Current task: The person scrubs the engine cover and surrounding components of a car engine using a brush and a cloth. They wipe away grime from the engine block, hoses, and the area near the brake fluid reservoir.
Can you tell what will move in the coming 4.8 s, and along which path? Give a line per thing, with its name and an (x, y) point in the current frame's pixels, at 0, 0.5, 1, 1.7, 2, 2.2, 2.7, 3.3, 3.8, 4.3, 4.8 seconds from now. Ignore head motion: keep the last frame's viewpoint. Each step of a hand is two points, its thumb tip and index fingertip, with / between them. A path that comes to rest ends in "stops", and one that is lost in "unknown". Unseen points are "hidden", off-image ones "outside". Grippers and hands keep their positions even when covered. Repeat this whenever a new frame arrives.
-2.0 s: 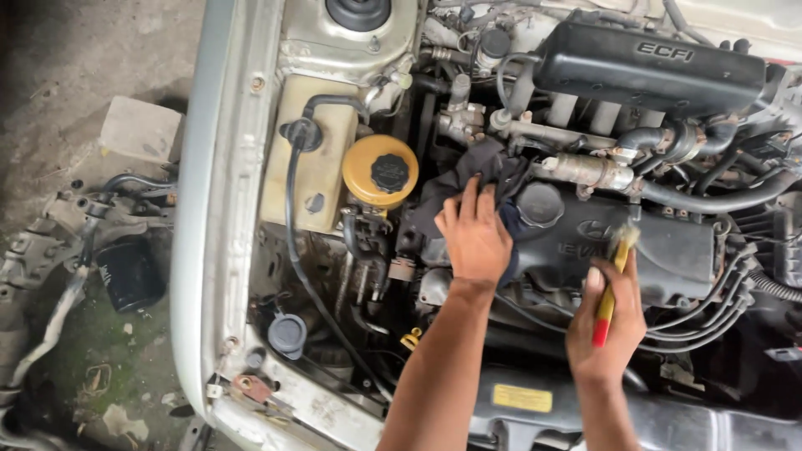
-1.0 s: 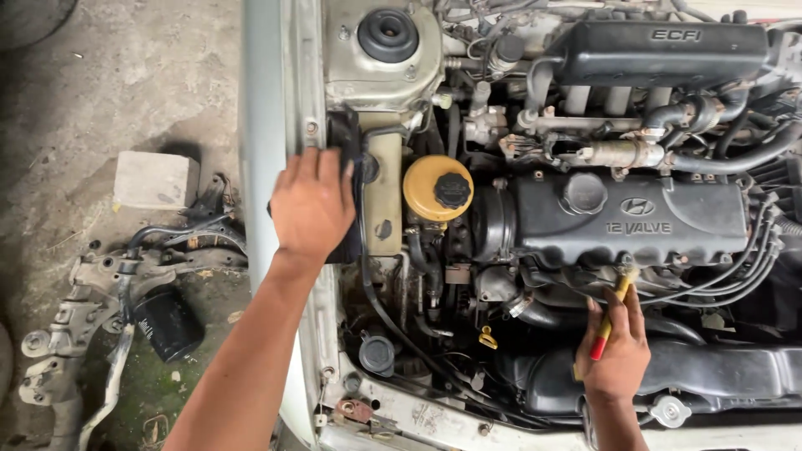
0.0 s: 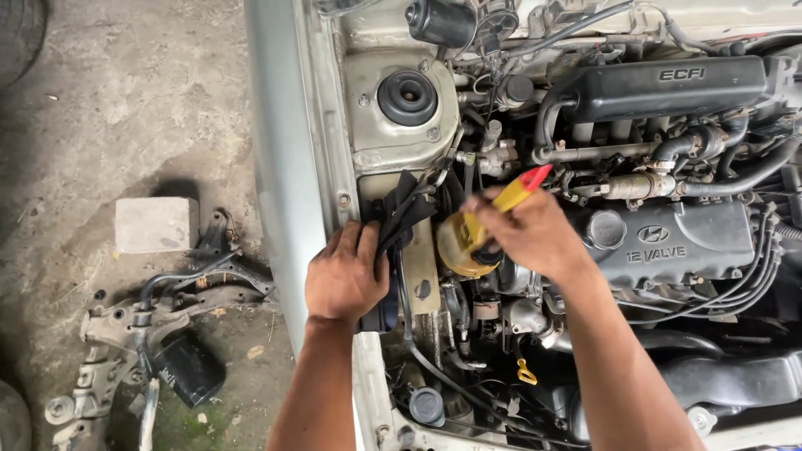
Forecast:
yellow paintbrush with red tip: (499, 210) (473, 256) (495, 311) (512, 254) (499, 219) (497, 188) (486, 172) (471, 152) (505, 164) (511, 312) (481, 223)
right hand: (472, 203)/(466, 215) (442, 253)/(443, 247) (481, 297)/(482, 269) (487, 253)/(496, 241) (478, 233)/(477, 230) (474, 193)/(476, 199) (461, 176)/(466, 185) (446, 159)/(458, 161) (487, 166)/(501, 182) (493, 294)/(496, 289) (444, 211)/(461, 240)

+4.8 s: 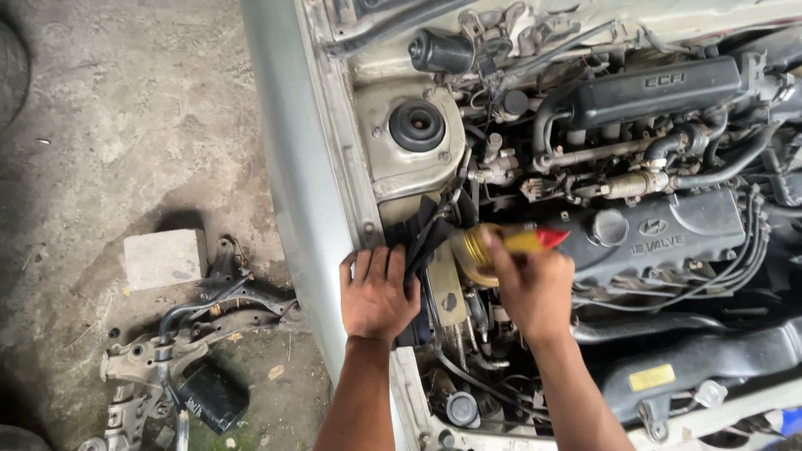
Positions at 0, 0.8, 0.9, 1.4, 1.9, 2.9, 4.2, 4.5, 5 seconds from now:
yellow paintbrush with red tip: (508, 244) (536, 288) (525, 309) (534, 270) (502, 238) (545, 250) (564, 251) (565, 208) (498, 194)
right hand: (474, 237)/(490, 260) (519, 293)/(526, 280) (513, 306)/(502, 293) (518, 273)/(517, 268) (480, 233)/(480, 233) (519, 253)/(525, 257) (541, 234)/(539, 243) (544, 196)/(537, 205) (478, 209)/(485, 209)

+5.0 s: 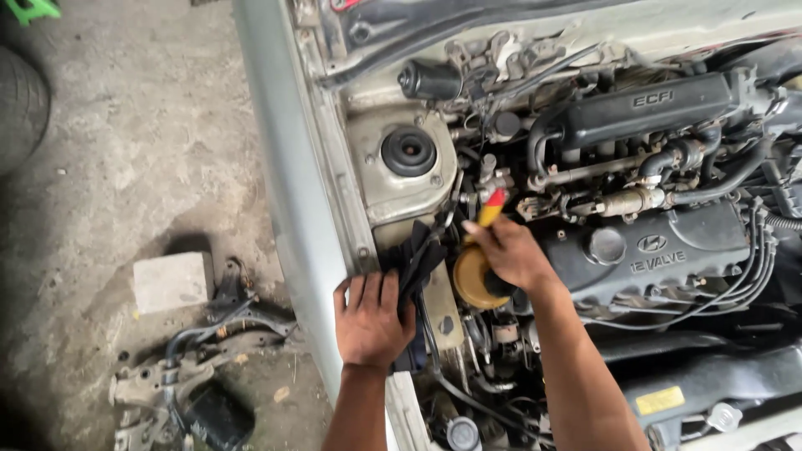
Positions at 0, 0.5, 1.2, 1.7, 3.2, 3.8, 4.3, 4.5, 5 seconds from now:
yellow paintbrush with red tip: (487, 218) (452, 217) (510, 205) (564, 284) (538, 254) (541, 252) (541, 255) (540, 245) (545, 249)
dark cleaning cloth: (412, 278) (409, 277) (409, 279) (408, 282) (412, 285) (515, 263) (509, 251) (506, 289) (503, 287)
left hand: (402, 295)/(393, 275) (403, 297)/(392, 269) (399, 297)/(391, 277) (400, 298)/(392, 278) (404, 295)/(393, 281) (507, 268)/(488, 239) (494, 263)/(497, 248) (503, 317)/(492, 288) (521, 301)/(496, 263)
right hand: (468, 233)/(476, 233) (451, 227)/(456, 228) (485, 212)/(502, 231) (545, 269)/(546, 283) (523, 248)/(527, 237) (531, 250)/(536, 236) (532, 253)/(536, 234) (533, 245)/(533, 221) (533, 247)/(539, 232)

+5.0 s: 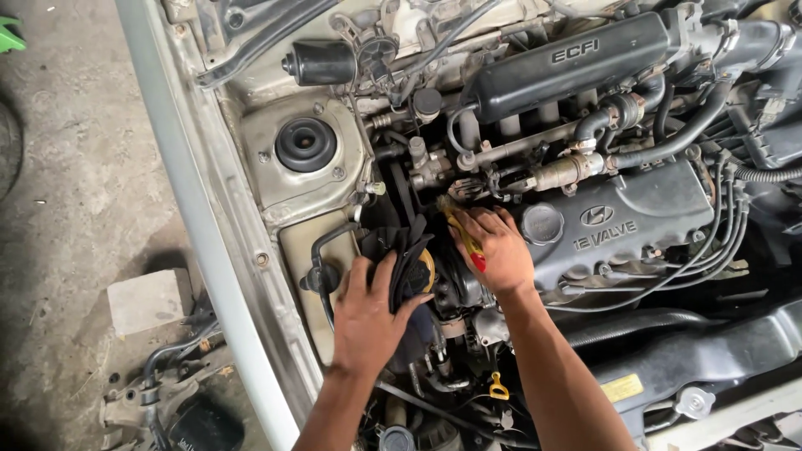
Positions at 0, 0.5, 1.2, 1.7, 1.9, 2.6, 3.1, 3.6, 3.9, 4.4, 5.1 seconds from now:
dark cleaning cloth: (403, 282) (438, 248) (391, 261) (414, 300) (382, 273) (369, 249) (397, 273) (354, 251) (376, 235) (384, 245) (402, 247)
left hand: (426, 295)/(393, 257) (446, 257)/(442, 238) (403, 293)/(386, 259) (454, 283)/(437, 290) (430, 234)/(419, 233) (433, 242)/(421, 244) (427, 237)/(412, 244) (417, 247)/(411, 234) (444, 250)/(436, 249) (453, 260)/(442, 256) (465, 280)/(457, 283)
right hand: (451, 233)/(456, 216) (465, 244)/(460, 220) (455, 232)/(455, 207) (458, 240)/(459, 218) (465, 252)/(458, 215) (459, 234)/(462, 219) (458, 229)/(462, 216) (459, 231)/(464, 219) (458, 238)/(465, 222) stops

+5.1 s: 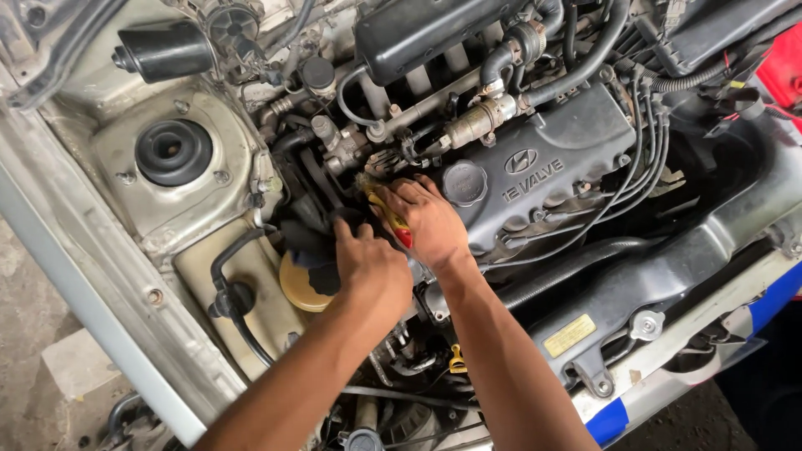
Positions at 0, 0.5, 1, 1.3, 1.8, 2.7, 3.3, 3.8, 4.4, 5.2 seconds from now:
dark cleaning cloth: (313, 244) (351, 250) (318, 229) (302, 244) (279, 255) (283, 251) (316, 256) (314, 272) (297, 267) (299, 272)
left hand: (387, 265)/(386, 267) (338, 247)/(336, 245) (387, 279)/(379, 271) (382, 273)/(358, 257) (353, 232)/(343, 227) (364, 246)/(352, 236) (348, 291)/(324, 256) (308, 332)/(303, 286) (364, 285)/(303, 232) (333, 315)/(282, 274)
right hand: (380, 221)/(385, 202) (392, 231)/(383, 199) (373, 212)/(377, 194) (374, 212)/(376, 193) (379, 217)/(380, 195) (378, 215)/(376, 195) (375, 211)/(372, 186) stops

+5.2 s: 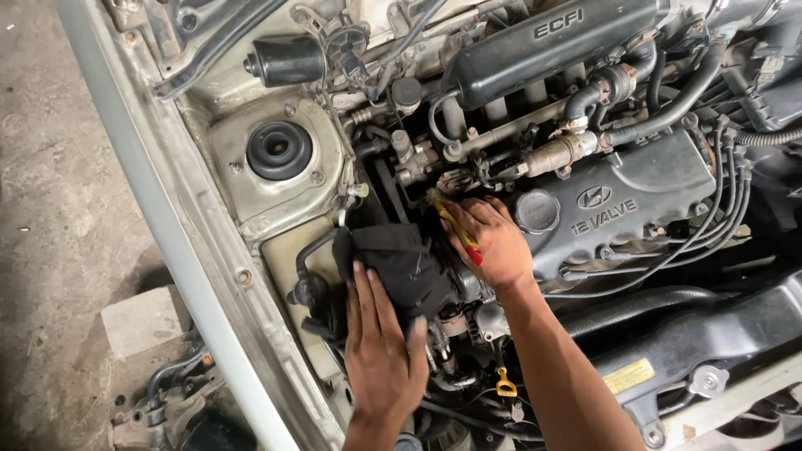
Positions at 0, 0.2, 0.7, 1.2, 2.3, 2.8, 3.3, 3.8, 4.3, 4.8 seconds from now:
yellow paintbrush with red tip: (456, 228) (459, 228) (457, 227) (457, 228) (461, 230) (453, 222) (457, 229) (457, 228) (453, 226) (402, 304)
dark cleaning cloth: (391, 273) (380, 261) (329, 249) (339, 259) (435, 244) (438, 272) (392, 325) (268, 298) (264, 295) (252, 302)
left hand: (420, 319)/(372, 273) (399, 261)/(385, 228) (414, 226)/(401, 258) (425, 263)/(406, 249) (429, 283)/(422, 258) (423, 333)/(425, 294) (437, 384)/(420, 375) (243, 326)/(233, 294) (240, 320)/(223, 293) (235, 327)/(212, 299)
right hand: (447, 227)/(445, 200) (444, 225)/(450, 208) (460, 243)/(452, 206) (446, 226)/(449, 205) (452, 233)/(456, 212) (455, 241)/(451, 200) (449, 229)/(446, 205) (450, 231)/(445, 207) (430, 231)/(435, 224) (377, 289)/(378, 270)

